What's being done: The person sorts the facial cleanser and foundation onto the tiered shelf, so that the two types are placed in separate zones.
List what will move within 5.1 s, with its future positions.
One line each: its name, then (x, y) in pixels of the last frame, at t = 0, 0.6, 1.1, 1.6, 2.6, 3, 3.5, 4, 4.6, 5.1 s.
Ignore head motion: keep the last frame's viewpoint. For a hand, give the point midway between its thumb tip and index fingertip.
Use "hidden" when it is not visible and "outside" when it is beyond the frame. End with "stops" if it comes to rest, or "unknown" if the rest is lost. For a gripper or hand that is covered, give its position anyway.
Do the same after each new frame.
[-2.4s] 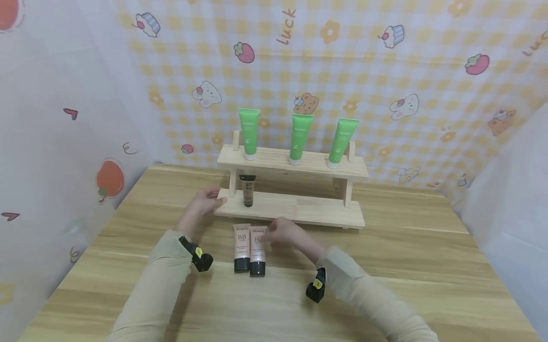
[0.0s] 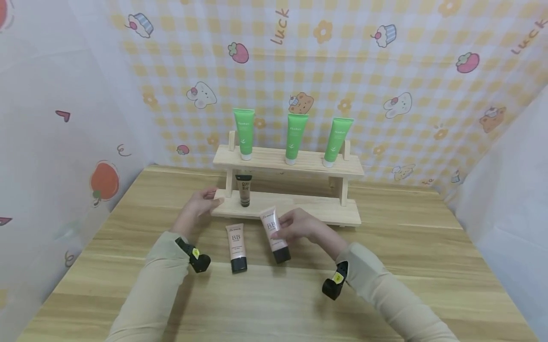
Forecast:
pink BB cream tube with black cap: (276, 235) (286, 212) (288, 201) (291, 189) stops
right hand: (269, 234) (282, 209) (285, 197) (287, 186) (291, 194) (295, 208) (265, 227) (238, 240) (229, 248) (239, 248)

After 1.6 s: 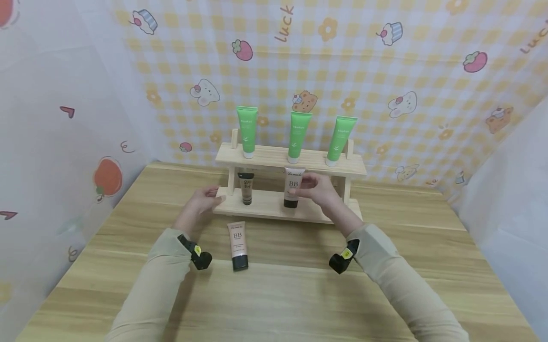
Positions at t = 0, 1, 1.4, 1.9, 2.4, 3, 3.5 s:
right hand: (289, 185) (293, 192) (297, 207) (267, 225) (239, 238) (231, 245) (240, 246)

